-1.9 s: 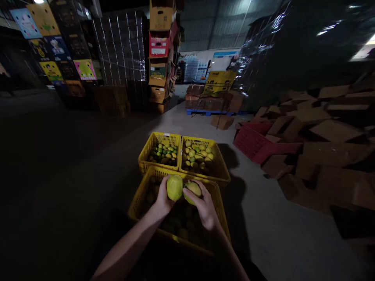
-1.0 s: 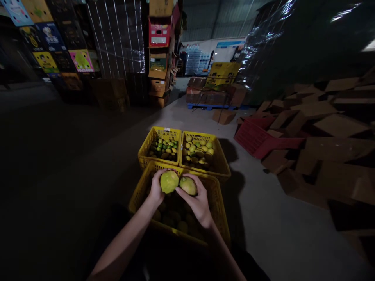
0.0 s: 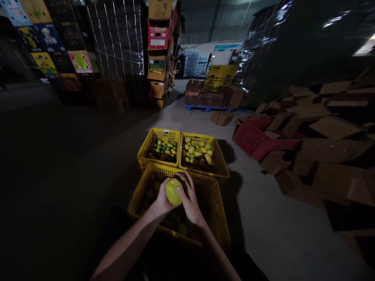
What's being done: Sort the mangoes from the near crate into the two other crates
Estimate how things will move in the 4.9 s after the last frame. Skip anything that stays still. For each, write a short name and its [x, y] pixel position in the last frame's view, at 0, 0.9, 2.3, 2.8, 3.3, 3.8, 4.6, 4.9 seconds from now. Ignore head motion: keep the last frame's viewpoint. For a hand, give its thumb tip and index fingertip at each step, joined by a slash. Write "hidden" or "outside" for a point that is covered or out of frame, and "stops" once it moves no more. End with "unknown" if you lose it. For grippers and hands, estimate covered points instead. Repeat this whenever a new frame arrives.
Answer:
large bumpy yellow-green mango: [174, 192] [182, 186] [189, 185] [190, 195] [190, 187] [186, 191] [198, 197] [197, 193]
small round yellow-green mango: [178, 184] [164, 180] [166, 177] [163, 185] [168, 179] [167, 179] [174, 183] [172, 181]
right hand: [176, 188]/[178, 173] [173, 190]/[183, 174] [194, 174]/[186, 176] [196, 180]/[184, 183] [197, 178]/[187, 176] [193, 179]/[185, 181] [207, 179]/[194, 182] [206, 181]/[195, 182]

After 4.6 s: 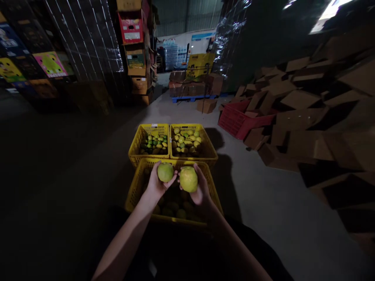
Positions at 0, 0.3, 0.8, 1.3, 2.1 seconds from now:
large bumpy yellow-green mango: [189, 180] [188, 177] [186, 172] [188, 166] [183, 165]
small round yellow-green mango: [165, 172] [163, 170] [164, 165] [165, 163] [160, 162]
left hand: [162, 162]/[169, 163] [158, 161]/[170, 161] [157, 159]/[171, 163] [173, 172]/[162, 154] [153, 159]/[165, 155]
right hand: [194, 162]/[183, 167] [194, 164]/[184, 167] [192, 165]/[184, 166] [180, 172]/[192, 159] [191, 165]/[187, 159]

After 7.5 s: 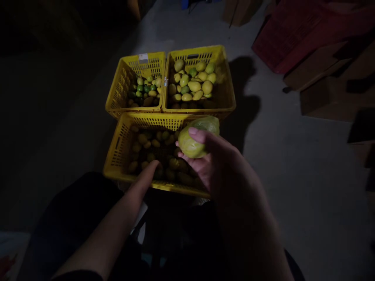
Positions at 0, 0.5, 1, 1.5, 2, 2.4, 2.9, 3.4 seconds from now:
green pear-shaped mango: [197, 138] [194, 143] [212, 140] [199, 145] [150, 152] [142, 151] [131, 159] [147, 138]
large bumpy yellow mango: hidden hidden hidden [122, 109] [116, 127] [111, 144] [104, 148] [108, 132]
right hand: [191, 129]/[191, 124] [187, 137]/[187, 135] [205, 131]/[206, 131] [182, 142]/[198, 129] [154, 128]/[152, 131] [155, 134]/[140, 128] [140, 132]/[124, 138] [149, 116]/[140, 122]

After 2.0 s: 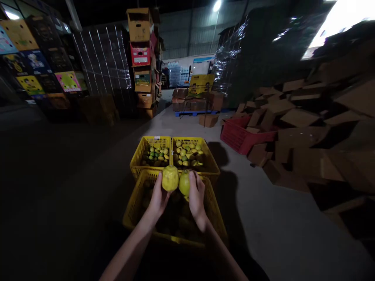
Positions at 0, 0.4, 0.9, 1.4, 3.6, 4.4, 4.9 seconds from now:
green pear-shaped mango: [185, 184] [180, 185] [177, 187] [179, 181] [183, 183] [173, 185] [172, 183]
large bumpy yellow mango: [164, 173] [164, 180] [160, 182] [156, 176] [153, 176] [156, 182] [151, 175]
right hand: [189, 173]/[184, 175] [188, 176]/[178, 174] [184, 174]/[173, 177] [180, 170]/[176, 172] [185, 177]/[183, 176] [177, 171]/[175, 177] [174, 173]/[170, 173]

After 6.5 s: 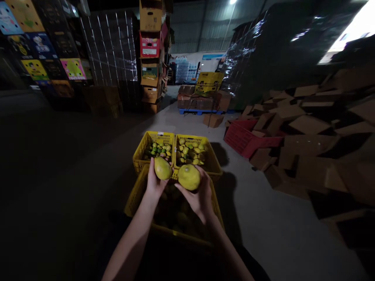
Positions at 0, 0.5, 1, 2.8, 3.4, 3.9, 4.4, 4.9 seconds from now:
green pear-shaped mango: [162, 169] [165, 178] [162, 177] [163, 171] [158, 169] [157, 168] [158, 177] [158, 171]
large bumpy yellow mango: [189, 177] [185, 181] [182, 181] hidden [184, 171] [185, 169] [180, 178] [182, 174]
left hand: [155, 157]/[163, 156] [158, 161]/[167, 159] [154, 159]/[165, 160] [154, 162]/[161, 162] [151, 163]/[155, 160] [153, 164]/[157, 160] [152, 166]/[157, 167] [153, 165]/[158, 164]
right hand: [178, 182]/[195, 167] [177, 185]/[187, 170] [173, 187]/[183, 170] unknown

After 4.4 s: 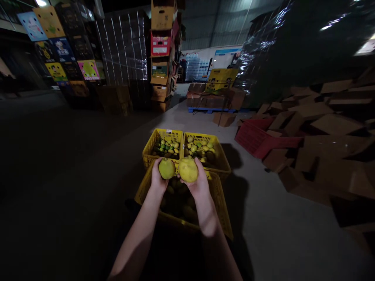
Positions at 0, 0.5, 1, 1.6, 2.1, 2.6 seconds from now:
green pear-shaped mango: [167, 169] [168, 164] [168, 163] [171, 164] [169, 157] [172, 156]
large bumpy yellow mango: [188, 169] [190, 166] [190, 166] [193, 168] [198, 162] hidden
left hand: [162, 158]/[167, 159] [163, 157]/[168, 157] [162, 157]/[170, 157] [164, 159]/[176, 159] [178, 160]/[165, 150] [178, 162]/[168, 149]
right hand: [194, 156]/[185, 161] [195, 159]/[188, 159] [201, 157]/[188, 159] [201, 160]/[193, 160] [189, 164]/[203, 155] unknown

